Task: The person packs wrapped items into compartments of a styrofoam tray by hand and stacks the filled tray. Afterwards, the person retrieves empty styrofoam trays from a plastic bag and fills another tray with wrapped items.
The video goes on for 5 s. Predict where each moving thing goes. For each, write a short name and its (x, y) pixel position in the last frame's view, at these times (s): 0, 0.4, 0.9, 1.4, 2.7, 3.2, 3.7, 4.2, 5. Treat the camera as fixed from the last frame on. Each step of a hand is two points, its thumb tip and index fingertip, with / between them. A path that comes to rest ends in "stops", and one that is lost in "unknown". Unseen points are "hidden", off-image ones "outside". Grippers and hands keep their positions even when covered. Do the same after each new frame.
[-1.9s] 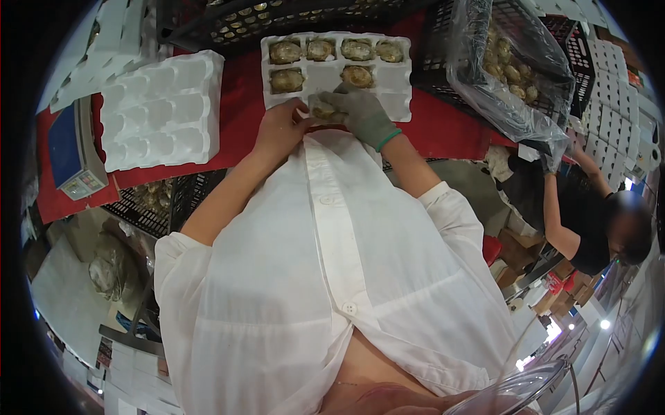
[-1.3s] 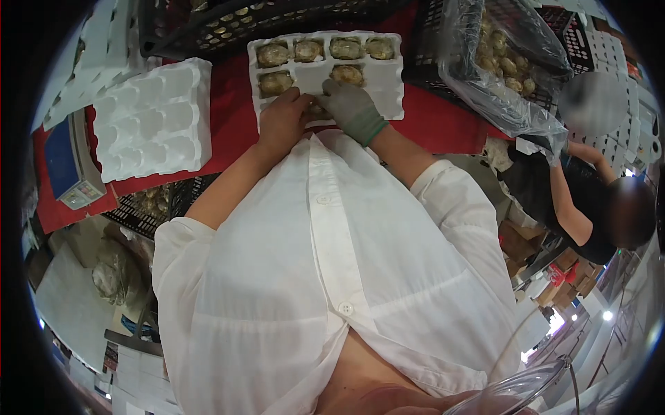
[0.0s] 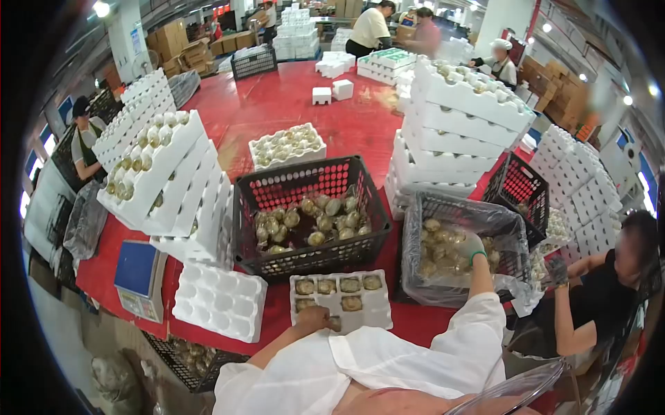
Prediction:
plastic-wrapped oval item: hidden (387, 276) (357, 311) (339, 316) (377, 331) (374, 319) stops
left hand: (330, 323)/(325, 318) (371, 302)/(366, 273) (342, 321)/(341, 311) (319, 303)/(319, 308) (360, 329)/(365, 330) (366, 326)/(370, 322) (354, 333)/(365, 316) (354, 329)/(369, 316) (293, 228)/(293, 221)
right hand: (456, 245)/(460, 239) (384, 278)/(388, 270) (357, 321)/(359, 300) (337, 331)/(342, 300) (374, 341)/(381, 325) (378, 325)/(377, 311) (378, 321)/(378, 313) (375, 320)/(377, 315) (373, 318)/(375, 318)

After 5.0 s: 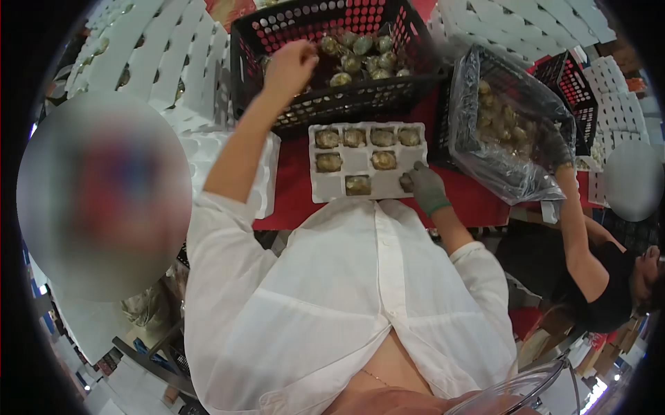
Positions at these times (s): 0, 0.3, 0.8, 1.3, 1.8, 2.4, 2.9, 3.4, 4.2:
plastic-wrapped oval item: hidden hidden hidden (384, 80) (389, 173) (360, 191) (387, 199) (381, 192) (356, 160)
left hand: (314, 65)/(314, 55) (284, 72)/(297, 53) (287, 54)/(285, 54) (361, 63)/(365, 62) (376, 159)/(374, 152) (361, 161)/(360, 169) (392, 176)/(392, 178) (371, 195)/(371, 189) (345, 163)/(346, 157)
right hand: (408, 182)/(411, 182) (412, 194)/(411, 183) (419, 228)/(421, 222) (423, 203)/(440, 179) (369, 186)/(386, 162) (356, 209)/(357, 179) (387, 223)/(392, 182) (382, 202)/(389, 182) (359, 169)/(362, 154)

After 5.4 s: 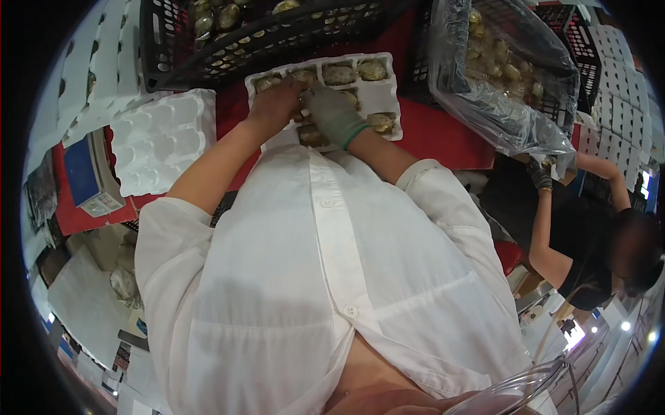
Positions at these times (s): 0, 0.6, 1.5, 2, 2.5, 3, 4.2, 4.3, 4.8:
plastic-wrapped oval item: hidden hidden hidden hidden hidden outside (360, 126) (360, 125) (376, 132)
left hand: (295, 113)/(299, 90) (294, 106)/(297, 91) (295, 113)/(295, 98) (298, 111)/(302, 95) (217, 16)/(218, 2) outside (345, 90)/(341, 100) (350, 90)/(350, 101) (366, 130)/(365, 118)
right hand: (310, 108)/(311, 100) (304, 111)/(305, 100) (308, 112)/(310, 103) (311, 116)/(309, 103) (363, 139)/(364, 129) (378, 141)/(393, 111) (363, 150)/(366, 112) (361, 152)/(362, 111) (376, 150)/(382, 118)

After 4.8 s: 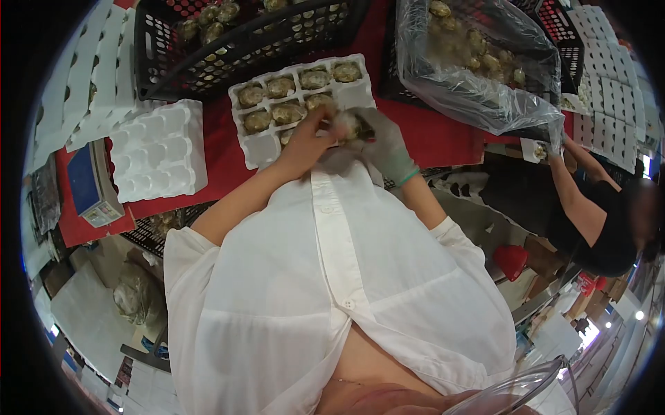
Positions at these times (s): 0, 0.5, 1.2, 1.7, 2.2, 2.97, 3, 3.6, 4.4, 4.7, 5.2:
plastic-wrapped oval item: (346, 126) (352, 111) (352, 97) (355, 97) (351, 101) (355, 102) (355, 103) (348, 103) (345, 104) (345, 103) (351, 103)
left hand: (335, 124)/(336, 114) (346, 119)/(342, 100) (344, 103)/(340, 91) (348, 101)/(353, 85) (350, 104)/(351, 86) (350, 103)/(349, 84) (350, 103)/(349, 83) (343, 104)/(344, 81) (337, 104)/(346, 81) (338, 104)/(347, 80) (277, 111)/(275, 100)
right hand: (347, 143)/(351, 111) (355, 128)/(364, 103) (366, 104)/(360, 92) (363, 101)/(361, 93) (361, 104)/(358, 98) (368, 108)/(375, 105) (366, 106)/(375, 104) (356, 105)/(359, 95) (349, 120)/(350, 96) (352, 109)/(351, 92) (369, 106)/(369, 96)

